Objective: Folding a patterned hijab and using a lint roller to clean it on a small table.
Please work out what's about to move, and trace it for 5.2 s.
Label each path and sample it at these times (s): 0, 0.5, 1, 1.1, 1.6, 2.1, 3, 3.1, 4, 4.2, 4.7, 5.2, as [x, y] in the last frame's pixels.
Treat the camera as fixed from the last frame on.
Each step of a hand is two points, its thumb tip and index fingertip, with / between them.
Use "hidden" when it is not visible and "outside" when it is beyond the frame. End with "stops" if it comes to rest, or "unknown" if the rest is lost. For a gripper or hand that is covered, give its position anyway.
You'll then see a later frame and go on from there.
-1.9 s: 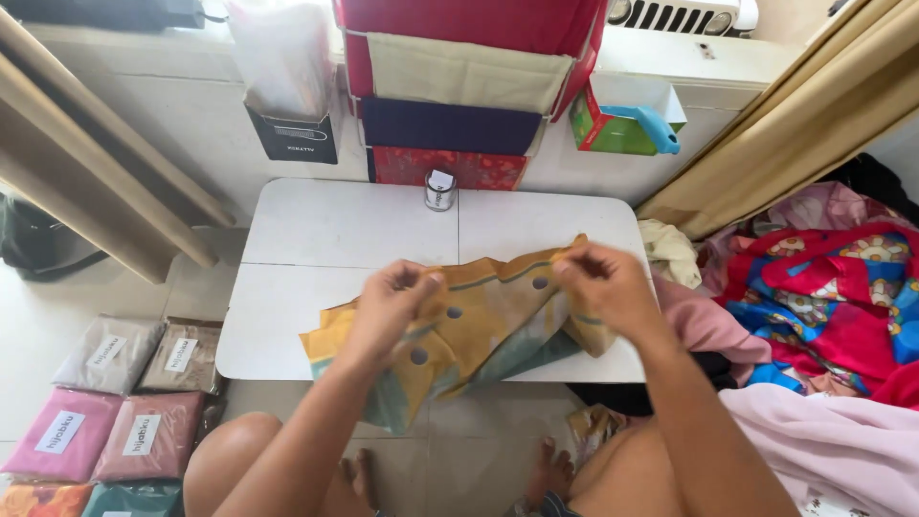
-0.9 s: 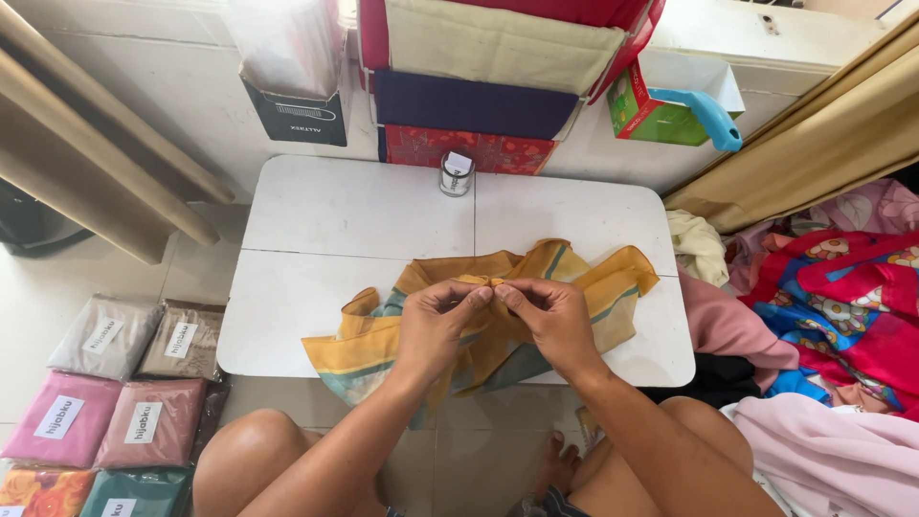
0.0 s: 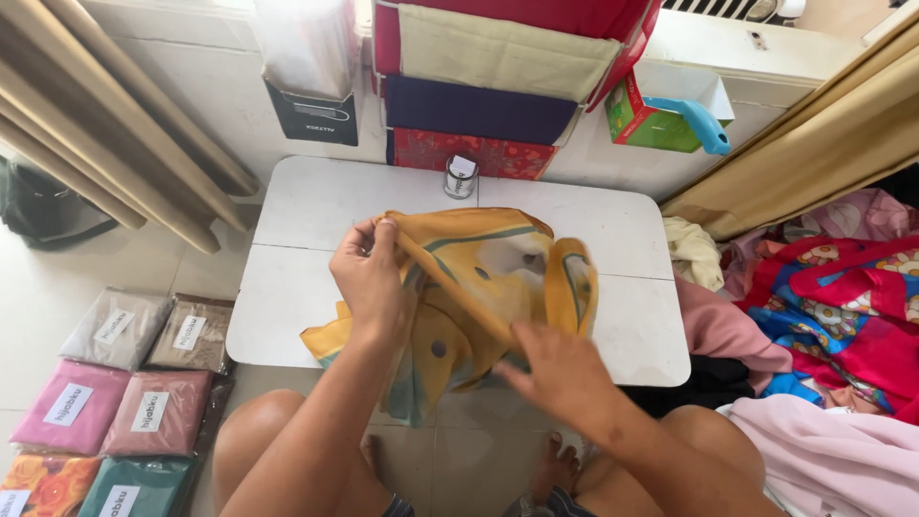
yellow and green patterned hijab: [467, 299] [468, 342] [477, 335] [471, 336] [452, 341] [339, 344] [359, 322] [369, 321] [366, 331] [369, 326] [361, 330] [361, 328]
left hand: [388, 221]/[397, 221] [454, 280]/[464, 288] [470, 355]/[473, 344] [464, 374]/[469, 373] [452, 410]/[457, 409] [81, 252]/[117, 289] outside/[17, 185] [7, 192]/[33, 179] [134, 194]/[152, 192] [136, 195]/[149, 193] [130, 205]/[143, 203] [118, 209]/[132, 203]
right hand: [501, 365]/[522, 338] [498, 319]/[507, 267] [482, 364]/[462, 306] [483, 374]/[470, 324] [493, 373]/[468, 351] [508, 373]/[521, 343] [623, 327]/[641, 318] [627, 328]/[647, 319] [585, 383]/[596, 370] [581, 387]/[577, 376] [571, 399]/[596, 373] [575, 430]/[579, 401]

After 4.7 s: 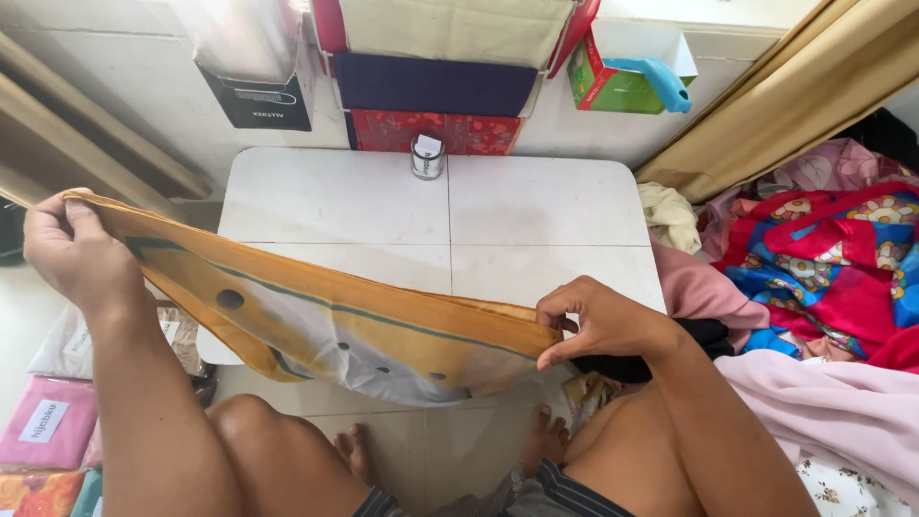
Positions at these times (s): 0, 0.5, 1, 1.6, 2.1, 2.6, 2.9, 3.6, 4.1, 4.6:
yellow and green patterned hijab: [323, 316] [322, 314] [325, 327] [336, 307] [334, 308] [372, 298] [362, 338] [413, 331] [443, 304] [480, 65]
left hand: [70, 203]/[84, 199] [57, 207]/[72, 201] [74, 204]/[89, 201] [62, 207]/[78, 203] [57, 212]/[72, 207] [99, 191]/[114, 192] [119, 195]/[136, 190] [96, 196]/[110, 194] [115, 139]/[133, 141] outside
right hand: [541, 370]/[565, 342] [544, 400]/[547, 372] [540, 445]/[538, 424] [548, 308]/[547, 291] [545, 338]/[563, 319] [586, 276]/[583, 243] [591, 466]/[583, 467] [628, 250]/[627, 242] [748, 153]/[743, 140] unknown

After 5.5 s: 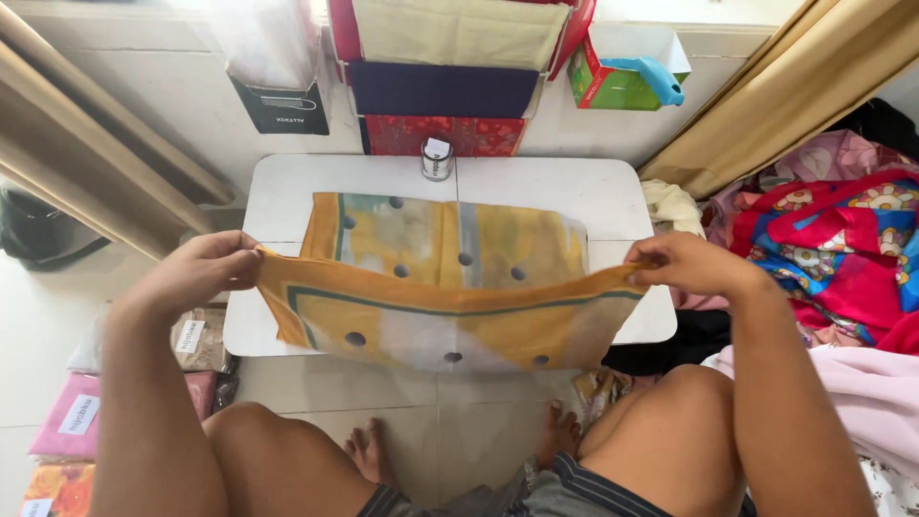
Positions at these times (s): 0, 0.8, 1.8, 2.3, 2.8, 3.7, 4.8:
yellow and green patterned hijab: [445, 287] [446, 258] [446, 261] [446, 270] [445, 282] [453, 268] [466, 264]
left hand: [250, 256]/[260, 267] [302, 194]/[303, 193] [331, 289]/[334, 275] [320, 368]/[320, 324] [282, 342]/[286, 334] [305, 209]/[297, 206] [563, 306]/[561, 292]
right hand: [637, 282]/[631, 280] [585, 223]/[583, 217] [563, 338]/[566, 311] [580, 344]/[556, 322] [606, 318]/[596, 308] [587, 219]/[585, 210] [596, 299]/[589, 293]

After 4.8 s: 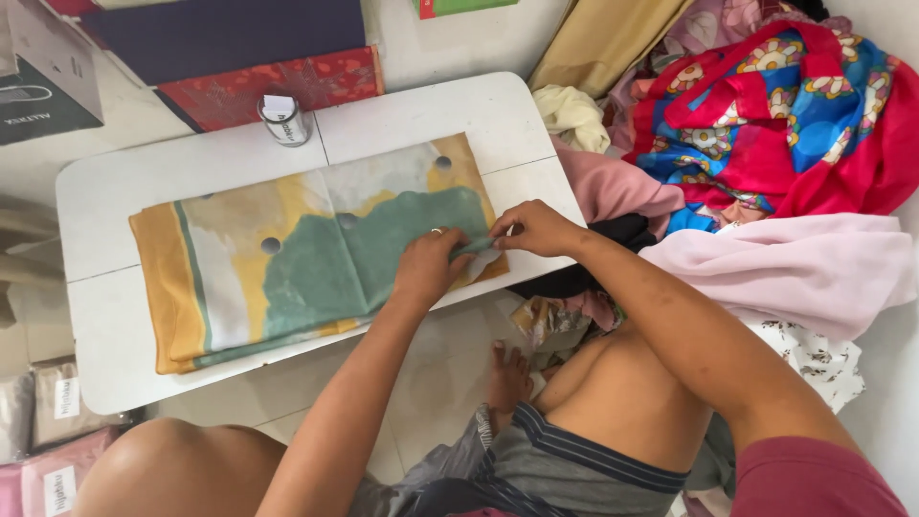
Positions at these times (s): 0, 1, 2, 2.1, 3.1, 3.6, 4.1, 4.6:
blue lint roller: outside outside outside outside outside outside [414, 179] [378, 191]
left hand: [467, 262]/[462, 247] [413, 245]/[399, 219] [317, 294]/[282, 241] [301, 309]/[263, 256] unknown
right hand: [500, 245]/[492, 240] [503, 261]/[501, 242] [500, 282]/[500, 271] [499, 284]/[500, 273] outside outside [447, 181]/[422, 161] [412, 180]/[386, 173]

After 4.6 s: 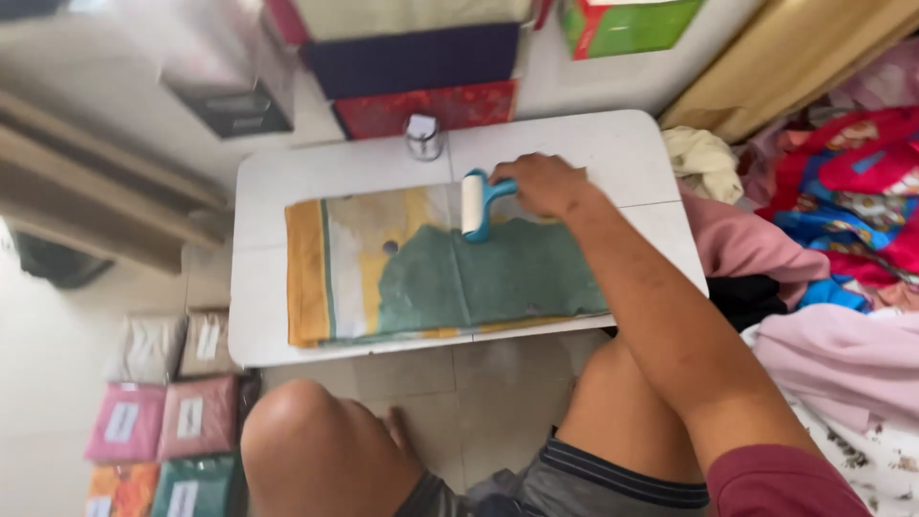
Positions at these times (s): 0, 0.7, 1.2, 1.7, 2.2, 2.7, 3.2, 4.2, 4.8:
blue lint roller: [484, 201] [467, 201] [482, 203] [480, 199] [589, 190] [561, 199] [495, 219] [599, 236] [595, 236]
right hand: [519, 194]/[495, 185] [509, 198]/[482, 185] [516, 201]/[500, 189] [513, 193]/[500, 184] [622, 191]/[609, 176] [598, 199]/[586, 185] [532, 216]/[519, 203] [642, 241]/[626, 220] [633, 239]/[619, 221]

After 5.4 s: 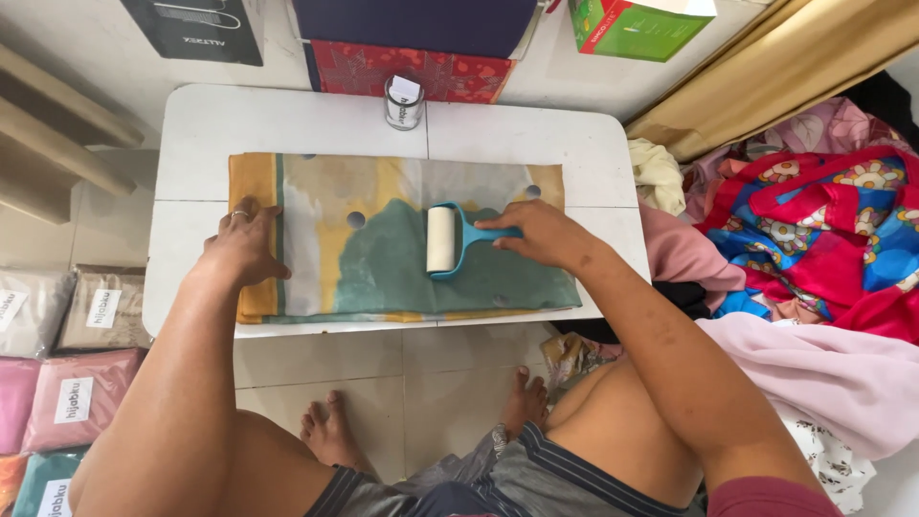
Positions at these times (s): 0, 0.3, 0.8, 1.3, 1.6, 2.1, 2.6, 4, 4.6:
blue lint roller: [455, 238] [525, 250] [482, 272] [543, 282] [592, 281] [523, 269] [308, 288] [251, 238] [301, 233]
left hand: [284, 276]/[274, 211] [282, 280]/[276, 213] [285, 286]/[274, 223] [257, 314]/[255, 265] [245, 314]/[250, 264] [241, 285]/[254, 256] [244, 250]/[253, 226] [232, 242]/[241, 222] [240, 239]/[246, 222]
right hand: [498, 246]/[481, 229] [569, 258]/[554, 238] [527, 280]/[510, 260] [588, 290]/[572, 270] [638, 290]/[622, 271] [571, 273]/[550, 254] [354, 296]/[337, 279] [300, 243]/[280, 224] [346, 233]/[326, 217]

